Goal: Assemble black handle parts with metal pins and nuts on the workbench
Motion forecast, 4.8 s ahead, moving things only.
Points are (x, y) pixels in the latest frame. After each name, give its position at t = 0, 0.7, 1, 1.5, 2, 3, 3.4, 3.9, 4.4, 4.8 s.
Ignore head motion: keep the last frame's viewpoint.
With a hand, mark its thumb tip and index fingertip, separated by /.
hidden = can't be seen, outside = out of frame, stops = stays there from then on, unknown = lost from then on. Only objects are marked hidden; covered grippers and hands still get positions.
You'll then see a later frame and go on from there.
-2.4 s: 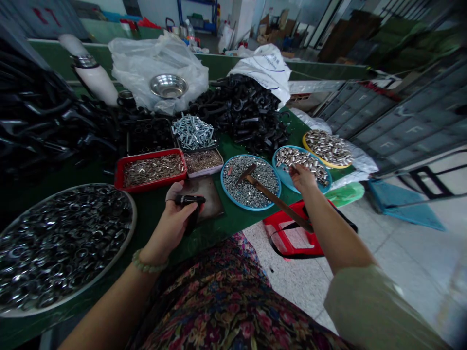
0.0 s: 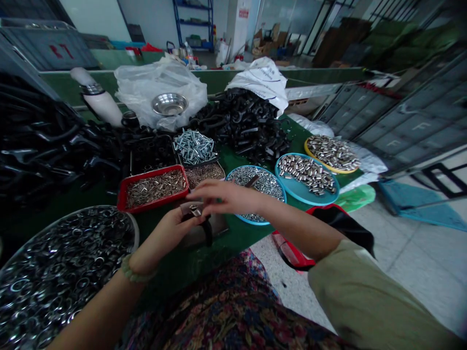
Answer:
wooden-handled hammer: (252, 182) (252, 182) (252, 182) (252, 182) (252, 182) (252, 182) (252, 182) (252, 182) (253, 195) (251, 194)
black handle with bolt: (204, 224) (196, 236) (193, 254) (186, 238) (166, 234) (191, 230) (191, 230) (198, 228) (201, 226) (204, 227)
curved black handle part: hidden (259, 145) (229, 239) (229, 263) (192, 219) (193, 212) (202, 210) (203, 209) (206, 208) (208, 208)
silver metal barrel piece: (196, 211) (186, 207) (191, 217) (192, 224) (185, 223) (209, 217) stops
left hand: (203, 218)/(204, 212) (191, 211)/(194, 212) (195, 223)/(198, 219) (190, 235)/(193, 228) (175, 233)/(175, 217) (158, 175)/(162, 168) (189, 213)/(191, 200) (196, 216)/(199, 205) (195, 218)/(198, 219) (200, 217)/(202, 220)
right hand: (211, 202)/(201, 200) (266, 135)/(262, 141) (205, 206)/(208, 221) (186, 219)/(195, 234) (176, 185)/(178, 191) (210, 205)/(210, 207) (212, 211)/(213, 211) (212, 215)/(214, 213) (257, 200)/(260, 193) (255, 199)/(256, 193)

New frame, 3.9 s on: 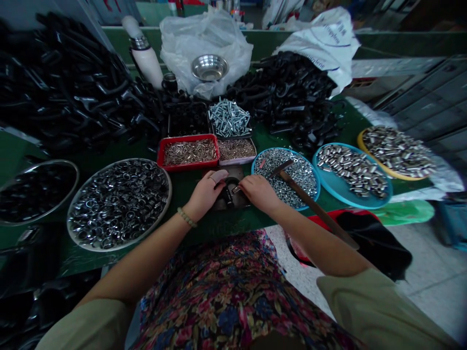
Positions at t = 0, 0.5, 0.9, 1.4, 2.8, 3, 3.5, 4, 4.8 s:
wooden-handled hammer: (308, 200) (286, 177) (284, 175) (266, 182) (249, 175) (242, 184) (291, 154) (312, 196) (312, 196)
curved black handle part: (230, 181) (233, 180) (235, 180) (229, 179) (223, 183) (224, 184) (232, 194) (231, 200) (232, 200)
silver metal barrel piece: (236, 190) (237, 189) (237, 186) (237, 186) (236, 186) (235, 181) (233, 171) (232, 175) (230, 180)
left hand: (224, 184)/(229, 175) (223, 186)/(226, 188) (229, 185)/(229, 189) (224, 199)/(222, 175) (221, 199)/(217, 172) (220, 198)/(220, 175) (221, 187)/(227, 188) (234, 146)/(233, 148) (224, 180)/(228, 180)
right hand: (239, 188)/(240, 186) (288, 183)/(292, 177) (286, 182)/(288, 176) (266, 190)/(259, 181) (245, 186)/(238, 177) (245, 187)/(239, 182) (261, 161)/(260, 158) (241, 148)/(242, 147) (265, 166)/(262, 167)

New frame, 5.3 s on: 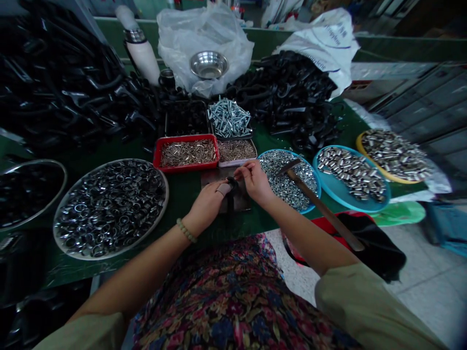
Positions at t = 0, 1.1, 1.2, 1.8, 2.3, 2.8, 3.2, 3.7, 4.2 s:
black handle with bolt: (224, 190) (224, 186) (224, 186) (216, 195) (225, 188) (219, 194) stops
left hand: (224, 194)/(232, 188) (223, 193)/(230, 189) (222, 193)/(230, 188) (219, 181)/(222, 179) (225, 189)/(233, 185) (218, 187)/(221, 184) (220, 189)/(222, 187) (221, 194)/(225, 191) (221, 200)/(224, 193)
right hand: (241, 167)/(241, 170) (232, 167)/(235, 169) (231, 166)/(234, 168) (258, 166)/(258, 161) (233, 180)/(226, 178) (233, 169)/(231, 172) (241, 154)/(237, 149) (239, 150)/(235, 151) (230, 175)/(227, 177)

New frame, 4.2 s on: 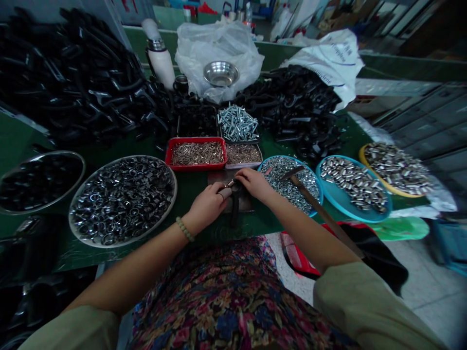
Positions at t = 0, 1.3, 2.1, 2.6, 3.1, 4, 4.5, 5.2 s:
wooden-handled hammer: (317, 206) (278, 179) (245, 180) (264, 185) (273, 189) (266, 191) (255, 192) (294, 180)
black handle with bolt: (225, 192) (226, 192) (223, 188) (222, 197) (222, 197) (231, 191) (222, 197) (216, 196)
left hand: (227, 199)/(231, 194) (227, 202)/(231, 192) (226, 203)/(231, 193) (239, 150)/(238, 153) (244, 147)/(243, 150) (232, 196)/(234, 192) (222, 210)/(224, 192) (144, 181)/(148, 177)
right hand: (236, 177)/(234, 179) (279, 189)/(275, 176) (251, 189)/(245, 177) (263, 193)/(258, 177) (274, 196)/(270, 183) (266, 201)/(263, 189) (254, 203)/(250, 185) (294, 193)/(297, 177)

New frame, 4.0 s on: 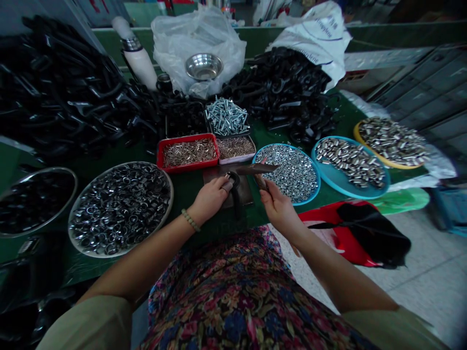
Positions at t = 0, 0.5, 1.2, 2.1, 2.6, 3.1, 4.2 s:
wooden-handled hammer: (260, 182) (250, 184) (290, 166) (313, 196) stops
black handle with bolt: (227, 187) (218, 193) (212, 193) (222, 193) (230, 179) (127, 224) hidden
curved black handle part: (236, 198) (236, 199) (239, 193) (245, 196) (243, 186) (139, 212) hidden
left hand: (228, 191)/(230, 187) (220, 206)/(220, 188) (137, 188)/(141, 183) (198, 187)/(197, 178) (212, 200)/(214, 190) (133, 212)/(131, 200) (184, 131)/(184, 129)
right hand: (261, 192)/(257, 180) (249, 196)/(243, 178) (290, 180)/(291, 164) (239, 191)/(240, 195) (238, 195)/(236, 183) (206, 150)/(203, 152) (223, 198)/(221, 196)

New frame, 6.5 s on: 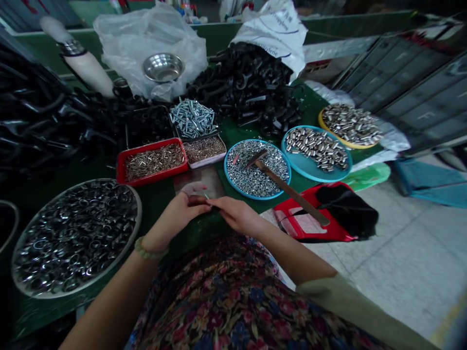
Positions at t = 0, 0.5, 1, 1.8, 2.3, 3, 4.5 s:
silver bolt: (207, 197) (218, 194) (229, 191) (202, 200) (195, 196) (194, 189) (204, 192)
small black plastic knob: (210, 204) (272, 195) (237, 202) (213, 205) (207, 202) (204, 195) (214, 199)
small silver nut: hidden hidden (226, 186) (205, 202) (200, 198) (199, 192) (209, 196)
black handle lever: hidden hidden hidden hidden hidden (106, 162) (41, 163)
left hand: (212, 206)/(206, 187) (254, 177)/(258, 176) (227, 189)/(227, 183) (180, 204)/(197, 199) (152, 198)/(173, 178) (119, 167)/(114, 163) (71, 159)/(33, 149)
right hand: (219, 214)/(204, 205) (273, 198)/(269, 190) (240, 204)/(233, 197) (214, 206)/(213, 199) (207, 204)/(204, 199) (204, 196)/(205, 190) (215, 201)/(215, 193)

